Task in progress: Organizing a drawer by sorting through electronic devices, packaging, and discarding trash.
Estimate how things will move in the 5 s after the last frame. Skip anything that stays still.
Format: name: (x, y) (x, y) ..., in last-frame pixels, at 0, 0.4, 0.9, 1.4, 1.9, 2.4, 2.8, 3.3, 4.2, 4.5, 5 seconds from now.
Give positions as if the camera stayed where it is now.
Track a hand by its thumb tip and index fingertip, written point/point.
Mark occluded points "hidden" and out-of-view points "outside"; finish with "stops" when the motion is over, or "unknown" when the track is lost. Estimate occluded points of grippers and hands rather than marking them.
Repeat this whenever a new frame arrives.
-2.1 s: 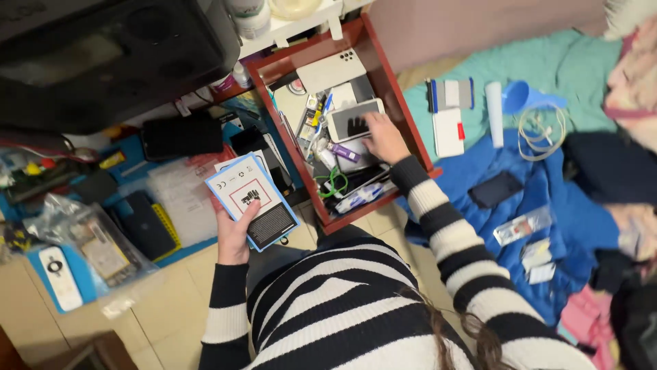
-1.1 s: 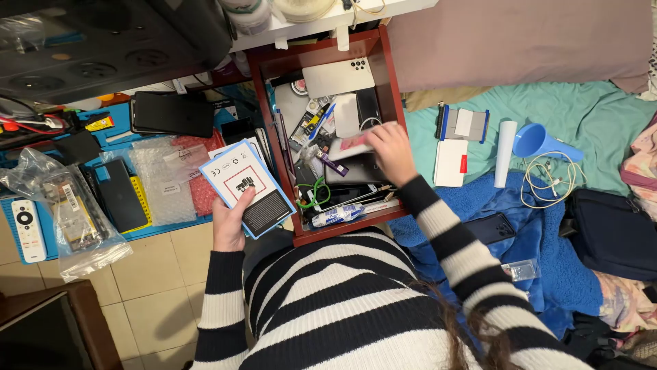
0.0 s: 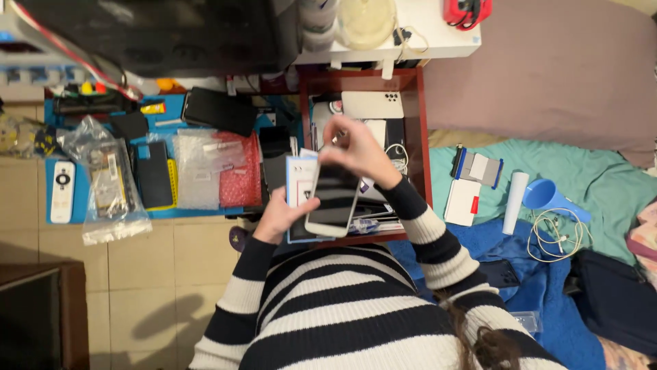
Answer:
blue and white packaging boxes: (302, 195) (289, 188) (245, 190) (155, 214) (93, 223) (66, 237) (68, 239) (71, 243) (63, 251) (74, 249) (92, 253)
white smartphone with pink sticker: (333, 194) (320, 174) (290, 177) (180, 205) (129, 214) (167, 235) (152, 241) (156, 250) (209, 213) (218, 187) (211, 123)
left hand: (318, 204)/(314, 193) (305, 186)/(300, 178) (243, 184)/(240, 172) (148, 211)/(156, 199) (84, 222)/(92, 213) (54, 235)/(64, 225) (57, 236)/(68, 225) (59, 239)/(71, 229) (53, 249)/(65, 237) (63, 249)/(73, 237) (82, 249)/(93, 240)
right hand: (319, 161)/(326, 141) (334, 174)/(331, 166) (302, 182)/(300, 170) (193, 202)/(190, 193) (141, 209)/(140, 197) (163, 230)/(159, 247) (151, 233)/(149, 255) (162, 241)/(158, 262) (216, 204)/(195, 217) (243, 176)/(206, 172) (227, 151)/(223, 105)

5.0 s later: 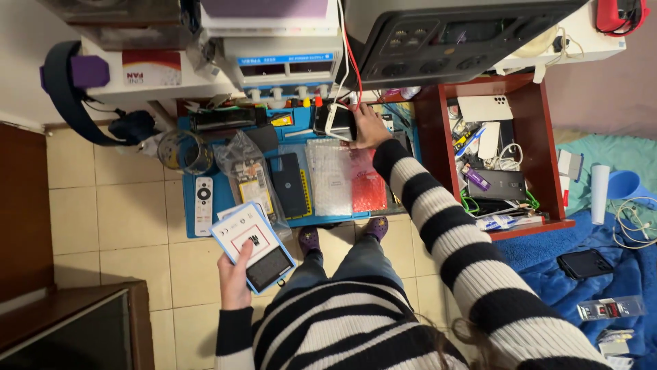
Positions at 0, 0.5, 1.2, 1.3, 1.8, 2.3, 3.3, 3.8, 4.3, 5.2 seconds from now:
blue and white packaging boxes: (253, 248) (260, 247) (349, 211) (371, 204) (427, 188) (410, 200) (408, 204) (405, 208) (415, 195) (373, 199)
purple lighter: (476, 179) (476, 179) (476, 179) (476, 179) (454, 171) (477, 121) (476, 101) stops
blue and white pen: (469, 142) (469, 142) (469, 142) (469, 142) (469, 142) (469, 142) (505, 122) (488, 127) stops
small black phone: (463, 137) (463, 137) (463, 137) (463, 137) (463, 137) (463, 137) (463, 137) (452, 136) (522, 131) (521, 127)
left hand: (248, 244)/(248, 235) (255, 243)/(257, 237) (351, 209)/(348, 204) (372, 201)/(368, 195) (430, 185)/(421, 177) (411, 196)/(402, 189) (409, 201)/(401, 196) (405, 204)/(397, 199) (417, 191)/(408, 185) (372, 196)/(365, 191)
right hand: (350, 148)/(351, 105) (339, 135)/(334, 102) (423, 183)/(427, 169) (460, 191)/(463, 181) (461, 181)/(466, 169) (481, 126)/(491, 110) (489, 137)/(481, 134) (440, 148)/(428, 142) (516, 137)/(516, 127) (514, 143)/(498, 116)

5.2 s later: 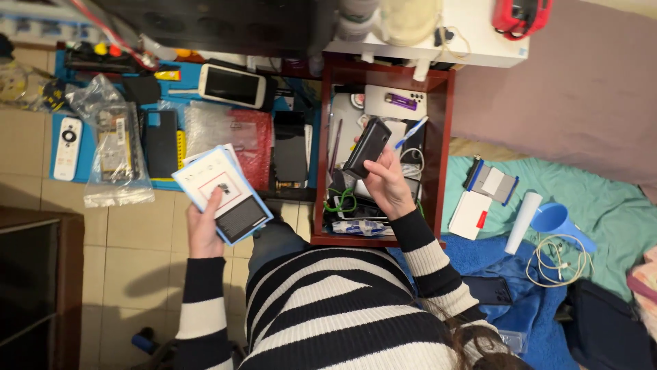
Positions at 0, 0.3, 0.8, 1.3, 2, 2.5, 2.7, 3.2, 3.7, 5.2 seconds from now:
blue and white packaging boxes: (223, 194) (190, 208) (176, 201) (171, 209) (161, 210) (198, 197) (236, 187) (262, 196) (255, 203) (303, 199)
small black phone: (368, 147) (315, 162) (269, 182) (280, 122) (291, 93) (300, 97) stops
blister pack of yellow pills: hidden hidden hidden hidden hidden hidden hidden hidden (365, 129) (450, 188)
left hand: (217, 191)/(218, 184) (182, 203)/(185, 194) (170, 196)/(178, 191) (166, 203)/(175, 197) (153, 203)/(166, 197) (193, 191)/(202, 184) (231, 182)/(238, 174) (257, 191)/(261, 183) (250, 199)/(253, 191) (303, 195)/(307, 188)
right hand: (365, 164)/(367, 129) (320, 161)/(315, 148) (278, 168)/(270, 170) (281, 102)/(276, 107) (294, 100)/(302, 76) (271, 144)/(270, 126) (323, 196)/(326, 180) (348, 157)/(350, 157) (353, 132)/(352, 122) (450, 173)/(445, 161)

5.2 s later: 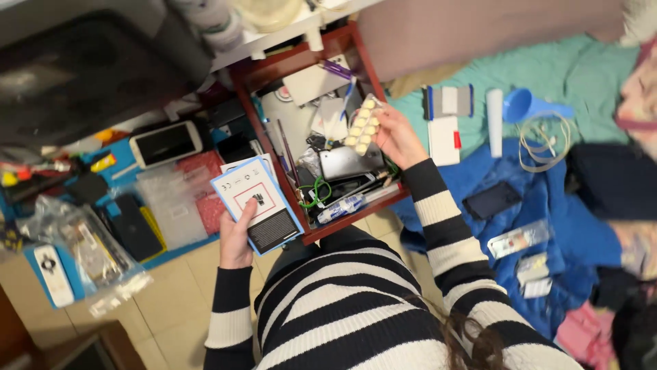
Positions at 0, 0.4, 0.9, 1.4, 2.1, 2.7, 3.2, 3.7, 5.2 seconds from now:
blue and white packaging boxes: (256, 205) (343, 188) (462, 207) (509, 206) (515, 207) (497, 192) (499, 219) (453, 213) (263, 205)
blister pack of yellow pills: (362, 125) (451, 187) (642, 273) outside outside (512, 272) (531, 289) (596, 304) (596, 304)
left hand: (252, 201)/(256, 193) (344, 182)/(347, 179) (466, 202)/(465, 200) (514, 202)/(509, 200) (520, 203)/(516, 202) (501, 188)/(497, 187) (503, 216)/(498, 213) (457, 207)/(450, 202) (261, 202)/(263, 196)
right hand: (377, 107)/(367, 99) (450, 181)/(447, 166) (655, 273)/(650, 261) outside outside (517, 270)/(512, 267) (541, 286)/(546, 292) (519, 174)/(514, 171) (368, 182)/(339, 152)

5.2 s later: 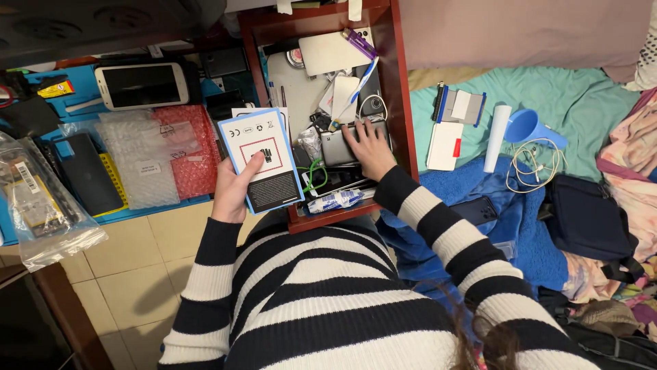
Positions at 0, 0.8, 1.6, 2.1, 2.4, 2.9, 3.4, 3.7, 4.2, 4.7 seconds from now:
blue and white packaging boxes: (260, 160) (260, 159) (383, 153) (476, 195) (461, 202) (369, 206) (262, 210) (247, 199) (261, 187) (266, 193)
dark gray smartphone: (352, 145) (356, 112) (487, 223) (455, 278) (484, 226) (485, 199) stops
clear plastic Crucial memory package: hidden (342, 152) (342, 152) (342, 152) (342, 152) (342, 158) (343, 163) (340, 161) (352, 141) (359, 149)
left hand: (260, 156)/(261, 151) (259, 155)/(261, 146) (387, 150)/(387, 144) (482, 193)/(478, 189) (466, 200)/(460, 193) (372, 204)/(366, 197) (258, 208)/(257, 198) (242, 196)/(243, 186) (258, 183)/(260, 174) (265, 190)/(266, 181)
right hand: (368, 161)/(346, 123) (375, 126)/(367, 111) (507, 239)/(517, 230) (465, 274)/(455, 263) (493, 227)/(498, 220) (472, 180)/(484, 172) (366, 176)/(366, 158) (359, 169)/(355, 155) (377, 168)/(374, 160) (386, 192)/(382, 175)

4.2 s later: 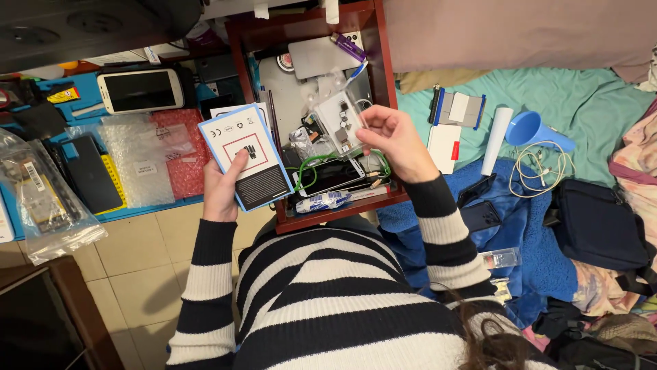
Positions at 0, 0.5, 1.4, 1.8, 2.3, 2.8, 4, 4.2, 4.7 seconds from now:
blue and white packaging boxes: (246, 157) (252, 164) (225, 248) (228, 297) (164, 326) (63, 340) outside outside outside
clear plastic Crucial memory package: (339, 120) (344, 125) (262, 151) (244, 251) (133, 235) outside outside outside outside
left hand: (243, 152)/(246, 146) (249, 160)/(251, 154) (218, 248)/(220, 237) (220, 300)/(221, 288) (154, 332)/(158, 317) (47, 346)/(55, 332) outside outside outside
right hand: (357, 133)/(355, 126) (362, 147)/(359, 131) (279, 206)/(280, 186) (244, 246)/(258, 256) (129, 265)/(117, 265) outside outside outside outside

